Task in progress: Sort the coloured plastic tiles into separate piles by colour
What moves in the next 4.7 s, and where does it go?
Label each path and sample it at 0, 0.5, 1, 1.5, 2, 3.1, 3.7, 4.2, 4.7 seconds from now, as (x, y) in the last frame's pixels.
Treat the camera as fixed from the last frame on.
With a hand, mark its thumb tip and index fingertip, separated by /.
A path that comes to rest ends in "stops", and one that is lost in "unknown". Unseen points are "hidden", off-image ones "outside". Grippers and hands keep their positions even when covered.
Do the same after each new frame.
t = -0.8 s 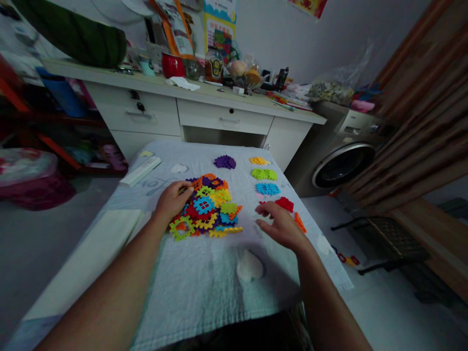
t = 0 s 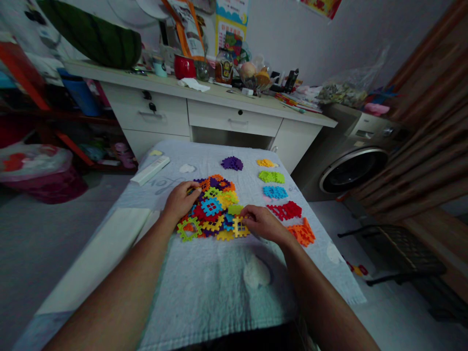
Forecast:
yellow square plastic tile: (241, 226) (244, 210) (263, 165) (261, 160) stops
small lime green plastic tile: (235, 209) (235, 209) (235, 209) (235, 209) (235, 209) (233, 203) (236, 203) (260, 175) (272, 172)
right hand: (246, 222)/(241, 221) (248, 206)/(248, 201) (266, 167)/(269, 164) (262, 161)/(265, 157) (262, 159)/(264, 155) (228, 208)/(231, 201) (236, 212)/(236, 205) (260, 179)/(261, 181) (276, 175)/(277, 173)

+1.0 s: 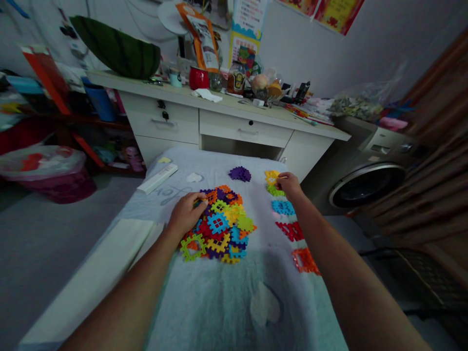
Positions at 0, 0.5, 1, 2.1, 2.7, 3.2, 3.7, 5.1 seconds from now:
small lime green plastic tile: (245, 222) (245, 222) (245, 222) (240, 220) (244, 220) (270, 190) (282, 186) (283, 189)
right hand: (275, 181)/(279, 177) (271, 173)/(274, 170) (272, 171)/(273, 168) (235, 225)/(238, 216) (244, 230)/(243, 221) (270, 193)/(271, 195) (286, 189)/(286, 187) (247, 202)/(244, 204)

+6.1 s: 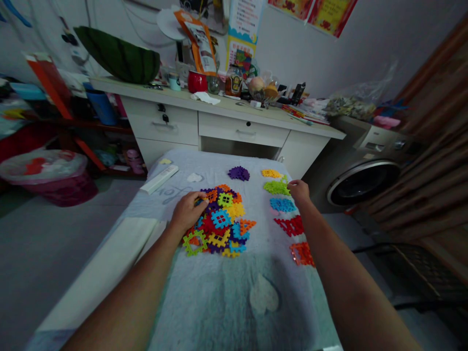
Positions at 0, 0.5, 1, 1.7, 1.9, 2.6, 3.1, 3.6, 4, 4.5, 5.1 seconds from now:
lime green window tile: (225, 200) (225, 200) (225, 200) (225, 199) (231, 196) (269, 186) stops
blue window tile: (221, 219) (221, 219) (221, 219) (221, 219) (221, 219) (221, 219) (224, 214) (231, 208) (285, 195) (291, 203) (290, 205)
right hand: (287, 185)/(287, 185) (291, 190)/(290, 190) (285, 186)/(284, 183) (232, 201)/(231, 198) (237, 195)/(238, 195) (276, 185)/(274, 184) (229, 220)/(227, 206) (236, 208)/(232, 209) (289, 192)/(290, 189) (298, 201)/(297, 201) (254, 228)/(246, 220)

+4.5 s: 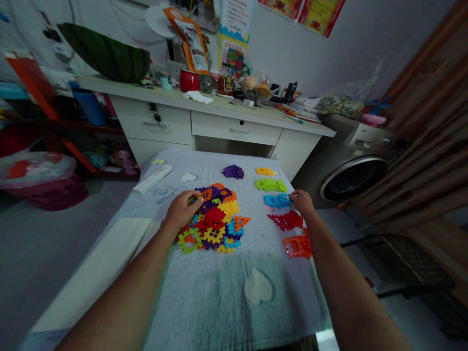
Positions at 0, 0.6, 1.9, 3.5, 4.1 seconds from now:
orange triangular tile: (241, 222) (241, 222) (294, 244) (286, 247) (286, 247)
small blue plastic tile: (232, 227) (232, 227) (232, 227) (258, 212) (271, 199)
folded white paper towel: (93, 271) (93, 271) (93, 271) (122, 241) (115, 242)
left hand: (202, 200)/(201, 197) (200, 196)/(200, 196) (201, 198)/(200, 191) (136, 248)/(127, 232) (135, 248)/(125, 233)
right hand: (291, 197)/(290, 197) (248, 224)/(241, 216) (301, 245)/(294, 243) (265, 214)/(263, 205) (279, 200)/(278, 195)

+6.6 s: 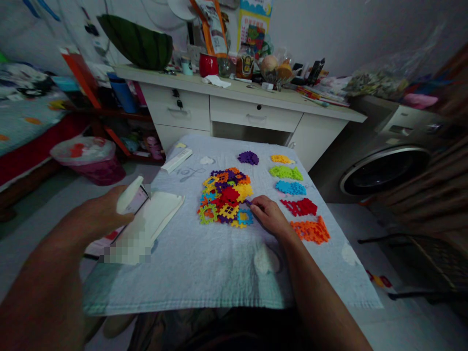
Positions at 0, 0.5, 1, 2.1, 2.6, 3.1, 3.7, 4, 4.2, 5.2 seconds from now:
purple square frame tile: (249, 203) (249, 203) (249, 202) (256, 200) (256, 200) (253, 201) (251, 178) (251, 162) (246, 156) (239, 155)
folded white paper towel: (128, 197) (130, 197) (135, 199) (150, 208) (121, 238) (136, 226) stops
left hand: (135, 211)/(126, 187) (124, 194)/(124, 191) (133, 200)/(131, 194) (165, 212)/(160, 208) (181, 209)/(176, 198) (214, 182)/(212, 179) stops
right hand: (252, 207)/(250, 209) (252, 207)/(250, 209) (254, 205)/(252, 206) (262, 197)/(260, 202) (261, 199)/(260, 201) (259, 198)/(258, 201) (255, 176)/(259, 174) (252, 161)/(257, 159) (250, 157)/(253, 154) (243, 174)/(243, 172)

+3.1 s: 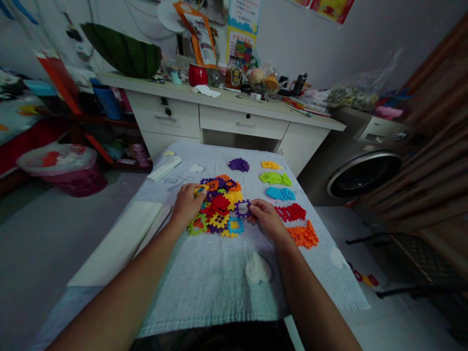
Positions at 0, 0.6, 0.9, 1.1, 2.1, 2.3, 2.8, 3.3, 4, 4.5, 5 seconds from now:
purple square frame tile: (244, 209) (241, 185) (241, 169) (236, 163) (229, 163) stops
purple open frame tile: hidden hidden hidden hidden (230, 183) (230, 184) (231, 185) (246, 182) (285, 204) (246, 177) (235, 166)
right hand: (249, 206)/(248, 209) (245, 184)/(249, 181) (242, 169)/(247, 166) (240, 165)/(244, 161) (234, 181)/(233, 179) (230, 185)/(231, 182) (234, 184)/(234, 181) (252, 183)/(254, 180) (292, 209)/(290, 203) (250, 179)/(253, 174) (235, 170)/(236, 167)

